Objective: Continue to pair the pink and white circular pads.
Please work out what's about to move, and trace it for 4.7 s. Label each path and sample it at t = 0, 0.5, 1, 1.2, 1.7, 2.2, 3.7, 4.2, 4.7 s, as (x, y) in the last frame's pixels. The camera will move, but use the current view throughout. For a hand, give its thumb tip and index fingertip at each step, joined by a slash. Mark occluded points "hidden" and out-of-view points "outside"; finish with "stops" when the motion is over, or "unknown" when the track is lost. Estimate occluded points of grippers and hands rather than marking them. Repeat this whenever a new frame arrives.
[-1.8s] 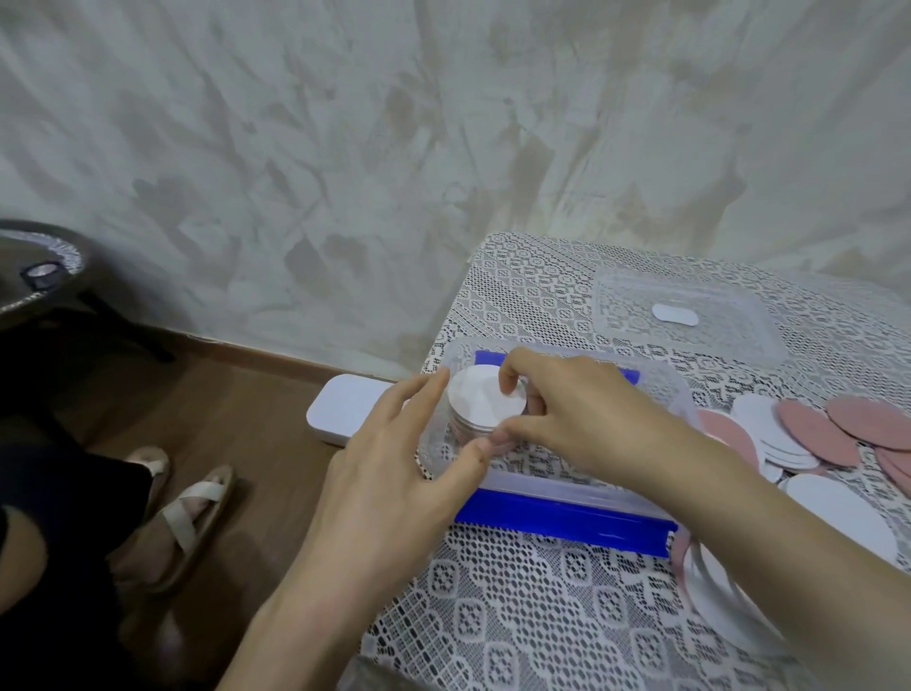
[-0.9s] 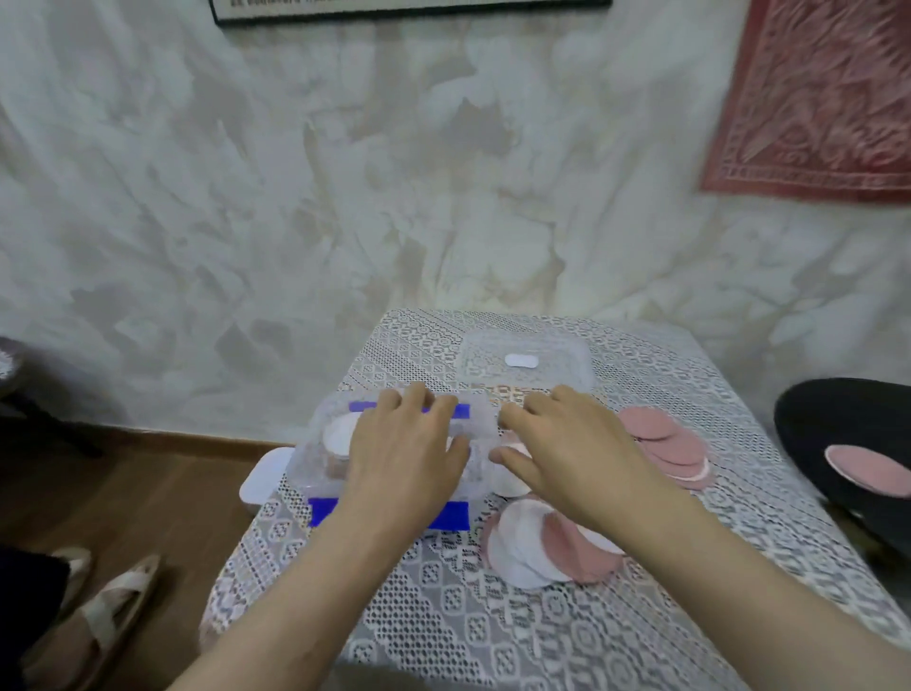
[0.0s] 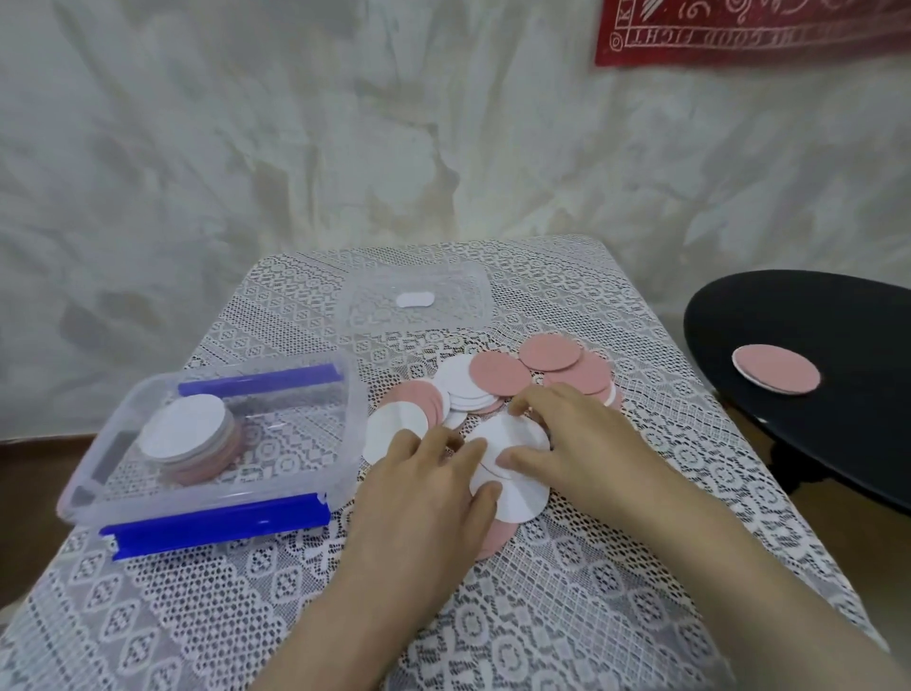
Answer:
pink-topped bunch of round pads: (508, 443) (517, 491) (428, 525) (432, 516) (440, 507) (455, 537) (445, 565) (432, 586) (416, 579)
white round pad: hidden hidden (511, 483) (511, 481) (517, 451) hidden hidden hidden hidden
left hand: (488, 481)/(477, 459) (501, 509)/(486, 447) (414, 488)/(403, 517) (417, 481)/(411, 506) (425, 477)/(437, 480) (448, 515)/(464, 489) (445, 560)/(458, 520) (415, 581)/(445, 543) (407, 564)/(412, 559)
right hand: (495, 450)/(507, 405) (529, 469)/(521, 486) (487, 501)/(500, 431) (485, 496)/(507, 450) (523, 427)/(507, 442) (474, 504)/(458, 508) (456, 543)/(463, 549) (463, 573)/(472, 575) (448, 568)/(458, 574)

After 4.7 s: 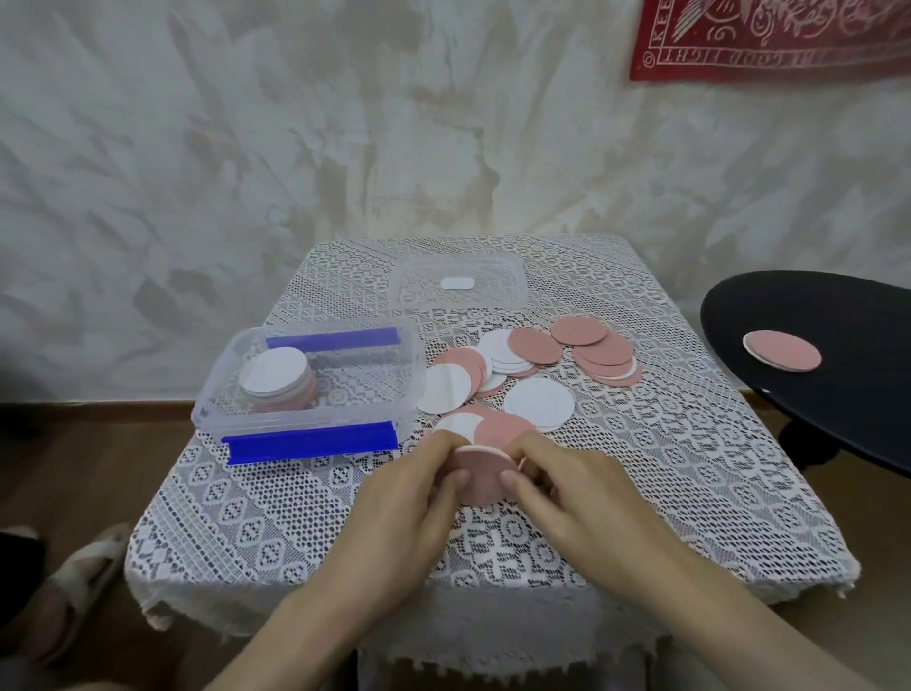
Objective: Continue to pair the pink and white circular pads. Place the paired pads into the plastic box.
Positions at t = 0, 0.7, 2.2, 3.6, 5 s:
pink-topped bunch of round pads: (480, 474) (291, 397) (269, 366) stops
left hand: (465, 475)/(473, 466) (281, 392)/(288, 374) (224, 379)/(218, 341) (535, 418)/(523, 406) (548, 445)/(533, 400)
right hand: (500, 476)/(507, 484) (327, 382)/(311, 367) (292, 382)/(277, 362) (550, 403)/(552, 395) (566, 418)/(570, 426)

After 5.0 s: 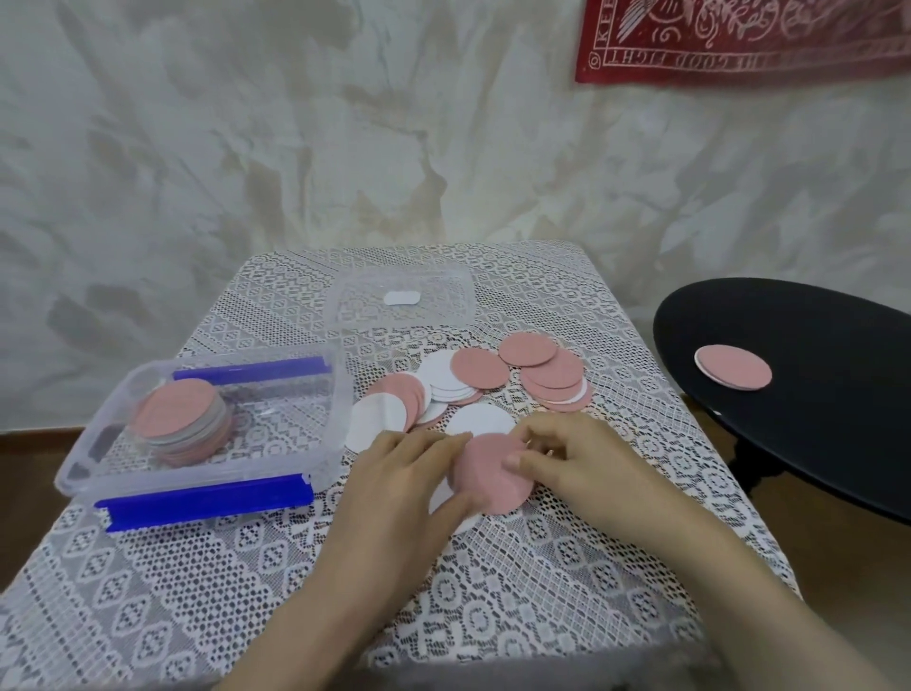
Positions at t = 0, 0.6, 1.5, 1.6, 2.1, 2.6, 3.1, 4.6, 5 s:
white-topped bunch of round pads: (492, 473) (387, 521) (415, 529) (407, 529) (362, 525) (401, 508) (399, 531) (156, 475) (151, 404)
white round pad: hidden (373, 474) (373, 474) (373, 474) (383, 463) (482, 417) hidden hidden hidden
left hand: (484, 489)/(470, 435) (378, 499)/(360, 522) (412, 516)/(415, 508) (390, 516)/(400, 506) (348, 511)/(361, 509) (388, 494)/(403, 483) (400, 536)/(416, 509) (136, 465)/(146, 450) (87, 424)/(90, 382)
right hand: (505, 456)/(509, 465) (432, 548)/(450, 499) (424, 507)/(454, 521) (417, 496)/(443, 519) (400, 484)/(422, 450) (502, 416)/(487, 410) (413, 522)/(435, 535) (187, 458)/(183, 452) (183, 389)/(179, 388)

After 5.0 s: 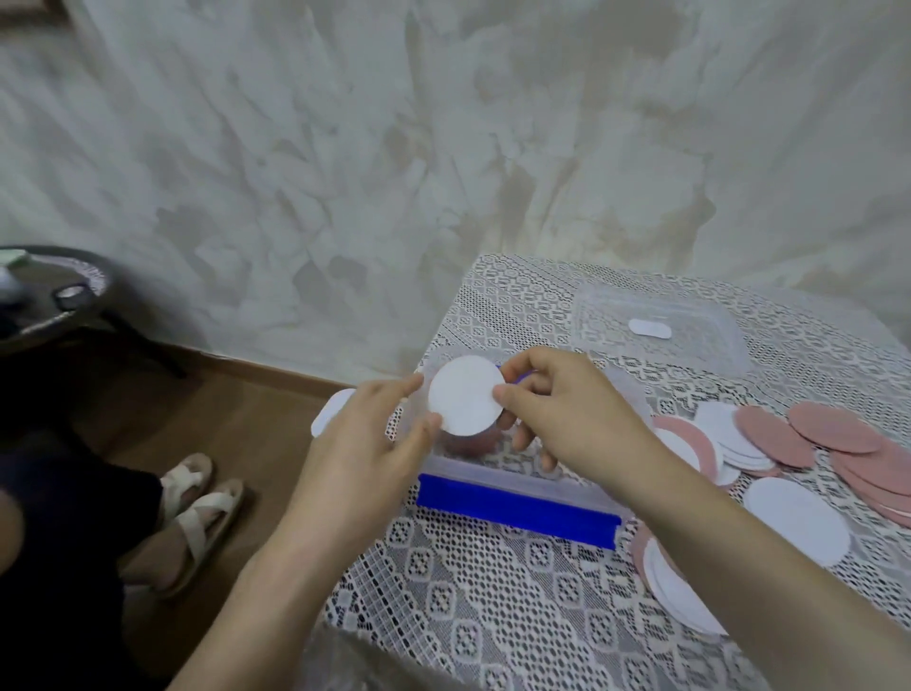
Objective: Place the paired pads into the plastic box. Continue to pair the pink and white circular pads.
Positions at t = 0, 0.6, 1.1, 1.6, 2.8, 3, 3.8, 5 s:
pink-topped bunch of round pads: (797, 520) (797, 520) (797, 520) hidden (842, 557) (849, 560) (825, 580) (762, 584)
left hand: (435, 404)/(425, 362) (417, 431)/(426, 371) (423, 422)/(423, 373) (612, 407)/(596, 360) (800, 583)/(772, 531) (798, 584)/(775, 542) (848, 576)/(826, 555) (744, 546)/(740, 575)
right hand: (501, 389)/(499, 387) (471, 423)/(474, 386) (475, 427)/(475, 386) (683, 428)/(691, 414) (852, 554)/(847, 501) (855, 562)/(854, 507) (834, 555)/(839, 583) (843, 492)/(850, 515)

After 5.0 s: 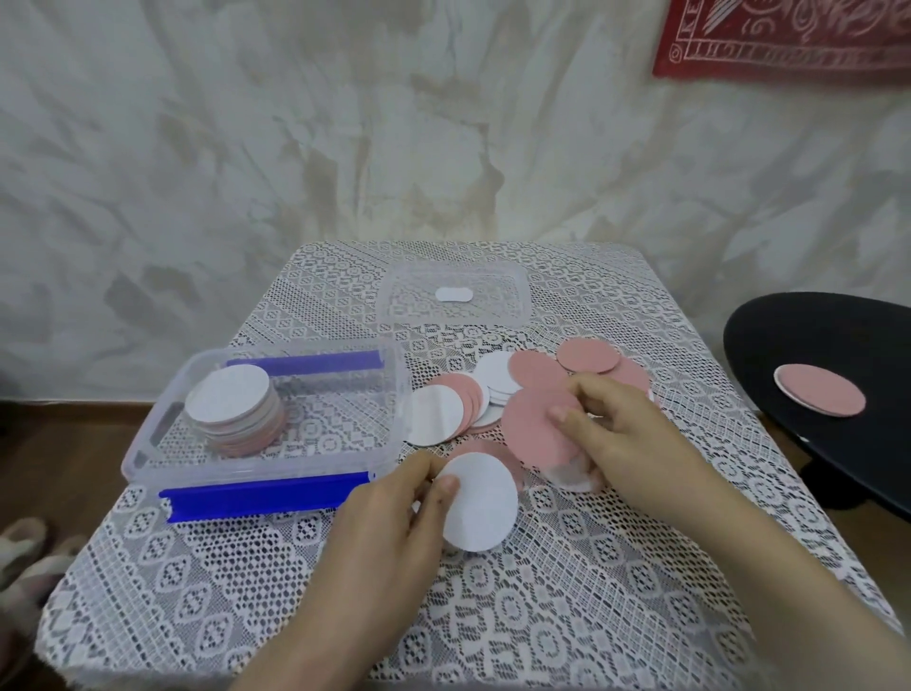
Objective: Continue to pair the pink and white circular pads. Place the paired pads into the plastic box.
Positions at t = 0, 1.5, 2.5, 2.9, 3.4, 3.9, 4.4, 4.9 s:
pink-topped bunch of round pads: (475, 502) (455, 508) (513, 539) (525, 537) (514, 542) (497, 532) (298, 433) (219, 395)
pink round pad: (487, 456) (528, 424) hidden hidden hidden hidden hidden hidden
left hand: (451, 473)/(452, 499) (446, 491)/(460, 474) (505, 538)/(521, 483) (514, 550)/(529, 528) (507, 548)/(501, 555) (485, 532)/(486, 539) (296, 424)/(302, 417) (156, 389)/(162, 356)
right hand: (551, 407)/(564, 425) (521, 415)/(556, 431) (538, 542)/(538, 543) (542, 549)/(554, 559) (528, 549)/(538, 557) (511, 540)/(516, 556) (338, 429)/(317, 421) (254, 377)/(237, 362)

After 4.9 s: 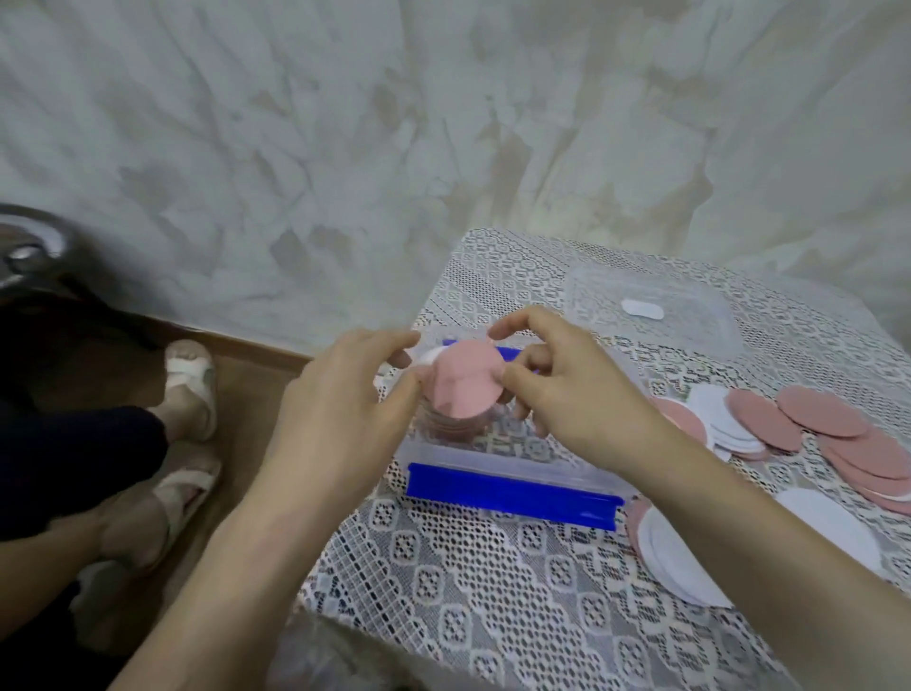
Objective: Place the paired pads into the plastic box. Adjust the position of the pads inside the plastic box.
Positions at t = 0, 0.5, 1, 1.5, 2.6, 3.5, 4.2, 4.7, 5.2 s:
clear plastic box with blue latches: (520, 425) (520, 425) (520, 425) (523, 421) (529, 445) (531, 469) (511, 440) (500, 425) (492, 425)
pink-topped bunch of round pads: (465, 378) (448, 369) (455, 368) (604, 471) stops
left hand: (421, 361)/(418, 327) (429, 383)/(413, 328) (427, 384)/(414, 333) (416, 376)/(407, 336) (409, 375)/(399, 416) (433, 380)/(424, 336) (422, 378)/(376, 343) (436, 393)/(367, 349) (600, 412)/(571, 369)
right hand: (496, 365)/(489, 347) (454, 405)/(469, 371) (448, 401)/(461, 359) (616, 402)/(615, 373) (594, 449)/(591, 401) (619, 426)/(578, 377) (570, 530)/(628, 384) (586, 479)/(603, 364) (692, 466)/(688, 423)

